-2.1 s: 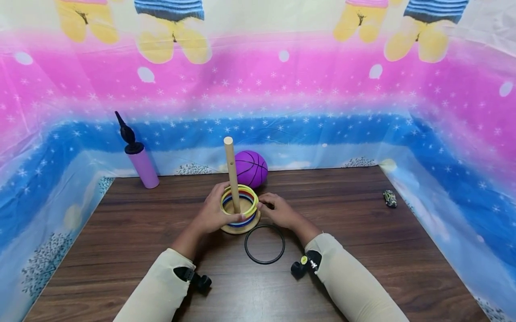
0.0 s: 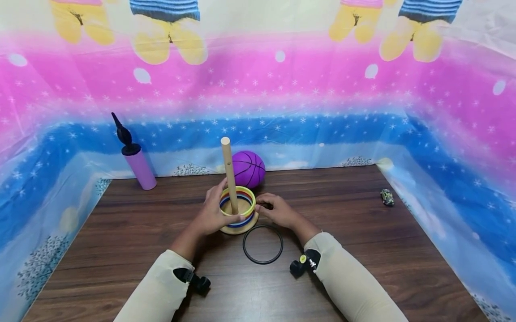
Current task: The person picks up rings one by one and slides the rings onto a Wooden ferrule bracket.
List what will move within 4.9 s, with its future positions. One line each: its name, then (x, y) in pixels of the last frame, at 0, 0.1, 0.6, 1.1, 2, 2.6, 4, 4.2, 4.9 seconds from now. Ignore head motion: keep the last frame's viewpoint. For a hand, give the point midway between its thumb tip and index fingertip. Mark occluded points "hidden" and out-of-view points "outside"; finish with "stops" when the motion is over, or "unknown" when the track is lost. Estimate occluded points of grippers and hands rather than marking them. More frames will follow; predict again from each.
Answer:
black ring: (263, 245) (263, 245) (263, 245) (263, 245) (263, 245) (263, 245) (266, 245) (266, 241) (259, 224)
left hand: (233, 194) (231, 194) (217, 204) (220, 213) stops
right hand: (249, 203) (249, 203) (253, 208) (258, 222) (260, 236) (261, 237) (263, 236) (263, 235) (259, 221)

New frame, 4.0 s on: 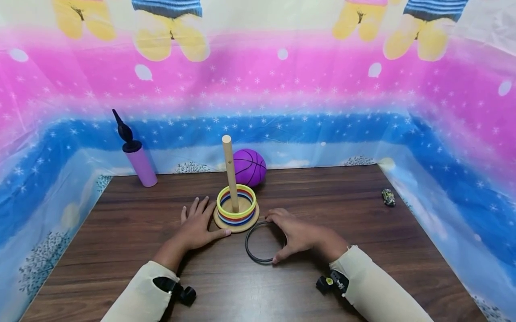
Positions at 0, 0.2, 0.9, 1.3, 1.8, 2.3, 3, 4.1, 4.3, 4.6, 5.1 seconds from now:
black ring: (266, 243) (267, 240) (260, 223) (259, 202) (258, 173) (245, 156) (233, 173) (237, 197) stops
right hand: (263, 235) (264, 234) (259, 220) (258, 201) (256, 176) (245, 161) (233, 172) (237, 193) stops

